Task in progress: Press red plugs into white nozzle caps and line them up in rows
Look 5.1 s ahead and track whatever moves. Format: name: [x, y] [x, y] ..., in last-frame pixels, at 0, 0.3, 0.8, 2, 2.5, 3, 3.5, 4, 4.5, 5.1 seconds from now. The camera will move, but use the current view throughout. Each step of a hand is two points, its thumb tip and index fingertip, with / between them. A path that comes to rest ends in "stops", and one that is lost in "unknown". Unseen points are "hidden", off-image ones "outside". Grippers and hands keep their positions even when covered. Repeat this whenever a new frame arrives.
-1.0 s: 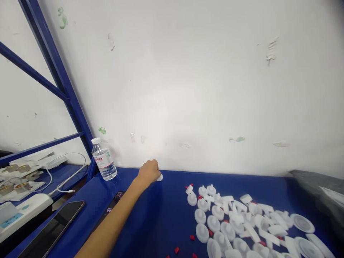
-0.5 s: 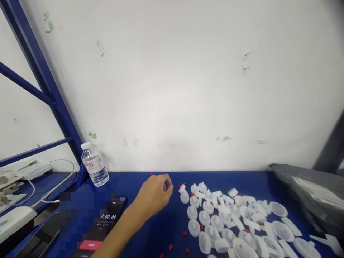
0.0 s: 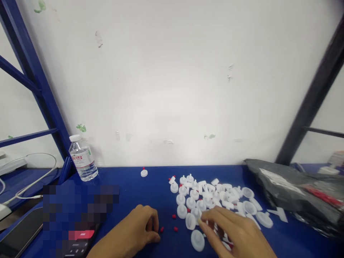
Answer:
white nozzle cap: [197, 240] [197, 241] [203, 225] [199, 193] [201, 193] [204, 200] [205, 207] [204, 203] [160, 183] [157, 179]
small red plug: hidden hidden hidden [199, 193] hidden hidden hidden [200, 195] [174, 183] [157, 174]
left hand: [157, 241]/[158, 235] [152, 236]/[153, 236] [140, 236]/[149, 235] [195, 187]/[190, 186] [194, 189]/[191, 188] [195, 194]/[196, 187] [195, 197]/[197, 196] [193, 189]/[192, 188] [156, 176]/[158, 175] [159, 186]/[164, 181]
right hand: [203, 225]/[201, 225] [203, 236]/[198, 231] [208, 222]/[205, 224] [195, 194]/[191, 185] [197, 196]/[193, 183] [196, 199]/[194, 187] [195, 205]/[195, 194] [194, 201]/[195, 185] [202, 196]/[197, 194] [202, 195]/[198, 196]

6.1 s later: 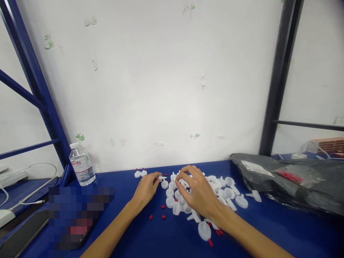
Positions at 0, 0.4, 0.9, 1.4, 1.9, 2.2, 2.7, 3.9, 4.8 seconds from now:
white nozzle cap: [161, 178] [158, 179] [177, 177] [180, 177] [176, 177] [175, 179] [173, 180] [172, 184] [152, 177]
small red plug: [163, 207] [163, 207] [163, 207] [164, 206] [168, 178] [169, 177] [169, 177] hidden [153, 171]
left hand: [161, 179]/[164, 176] [161, 180]/[161, 177] [173, 173]/[175, 169] [169, 204]/[167, 202] [169, 182]/[170, 184] [170, 175]/[171, 177] [171, 177]/[173, 180] [173, 178]/[178, 183] [160, 174]/[158, 173]
right hand: [181, 181]/[177, 183] [180, 182]/[177, 184] [176, 184]/[174, 172] [180, 181]/[176, 170] [179, 183]/[175, 173] [177, 185]/[172, 171] [177, 187]/[172, 173] [176, 188]/[169, 176] [183, 178]/[177, 172]

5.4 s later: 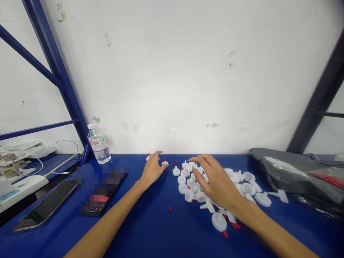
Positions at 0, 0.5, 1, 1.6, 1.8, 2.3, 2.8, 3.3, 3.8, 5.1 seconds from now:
white nozzle cap: [186, 166] [186, 166] [187, 166] [188, 166] [189, 167] [188, 167] [189, 166] [191, 167] [191, 168] [173, 160]
small red plug: [173, 164] [173, 164] [173, 164] [173, 164] [173, 164] [173, 165] [181, 164] [186, 164] [185, 166] [169, 155]
left hand: [165, 163]/[163, 154] [164, 167]/[170, 162] [178, 169]/[179, 170] [176, 163]/[179, 161] [172, 166]/[174, 160] [172, 168]/[175, 166] [181, 163]/[182, 164] [189, 165]/[188, 164] [185, 164]/[185, 166] [172, 157]/[171, 156]

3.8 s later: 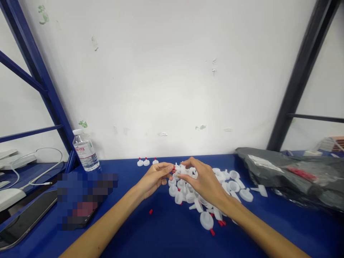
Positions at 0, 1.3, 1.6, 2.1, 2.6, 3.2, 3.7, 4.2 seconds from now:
white nozzle cap: [180, 170] [163, 163] [159, 169] [161, 169] [163, 163] stops
small red plug: [174, 168] [160, 158] [158, 164] [160, 164] [163, 158] stops
left hand: [174, 167]/[175, 168] [163, 160]/[161, 159] [158, 166]/[161, 163] [153, 170]/[162, 171] [161, 172]/[169, 172] [172, 168]/[173, 171] [169, 163]/[171, 168] [167, 168]/[169, 163]
right hand: [180, 174]/[183, 167] [185, 165]/[182, 162] [186, 166]/[182, 165] [187, 168]/[181, 165] [187, 167]/[181, 166] [185, 169]/[180, 166] [181, 172]/[179, 164] [181, 173]/[178, 164]

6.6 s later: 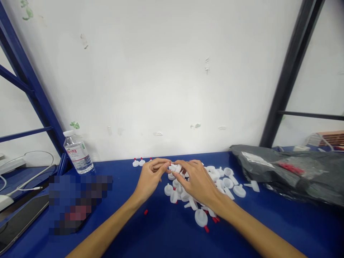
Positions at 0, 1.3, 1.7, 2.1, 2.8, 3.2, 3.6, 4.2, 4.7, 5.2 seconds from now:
white nozzle cap: [175, 168] [174, 172] [173, 172] [175, 169] [162, 164] [161, 169] [163, 166] stops
small red plug: [169, 165] [170, 171] [169, 169] [166, 165] [161, 160] [160, 165] [163, 162] stops
left hand: [171, 163]/[172, 163] [171, 169]/[176, 173] [174, 172]/[179, 176] [177, 171]/[181, 165] [164, 163]/[161, 162] [161, 166]/[157, 168] [160, 173]/[163, 170] [156, 176]/[155, 177] [158, 178]/[156, 179] [161, 174]/[160, 176]
right hand: [175, 172]/[173, 165] [174, 177]/[169, 165] [172, 178]/[167, 164] [176, 173]/[171, 162] [180, 169]/[176, 154] [181, 170]/[174, 158] [181, 170]/[174, 160] [172, 183]/[169, 179] [171, 187]/[171, 189] [177, 170]/[178, 174]

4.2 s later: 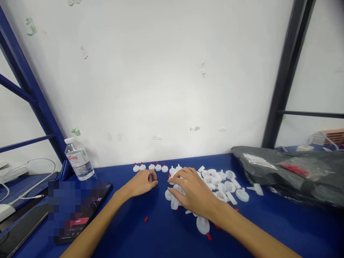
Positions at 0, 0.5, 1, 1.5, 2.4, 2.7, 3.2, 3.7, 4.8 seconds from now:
white nozzle cap: hidden [171, 181] [171, 179] [173, 175] [169, 179] [169, 181] [169, 182] [165, 177] [133, 174]
small red plug: hidden hidden [159, 179] [166, 184] [166, 186] [164, 182] [163, 184] [159, 175] [132, 169]
left hand: [156, 181]/[156, 182] [158, 184]/[156, 185] [161, 179]/[160, 181] [167, 184]/[168, 185] [169, 186]/[171, 187] [166, 181]/[166, 182] [164, 184]/[165, 184] [159, 174]/[159, 173] [156, 182]/[158, 177]
right hand: [171, 188]/[168, 184] [171, 193]/[171, 195] [176, 175]/[177, 179] [171, 178]/[170, 174] [166, 185]/[169, 179] [165, 185]/[169, 179] [166, 188]/[167, 178] [166, 180]/[167, 174] [174, 186]/[176, 184]

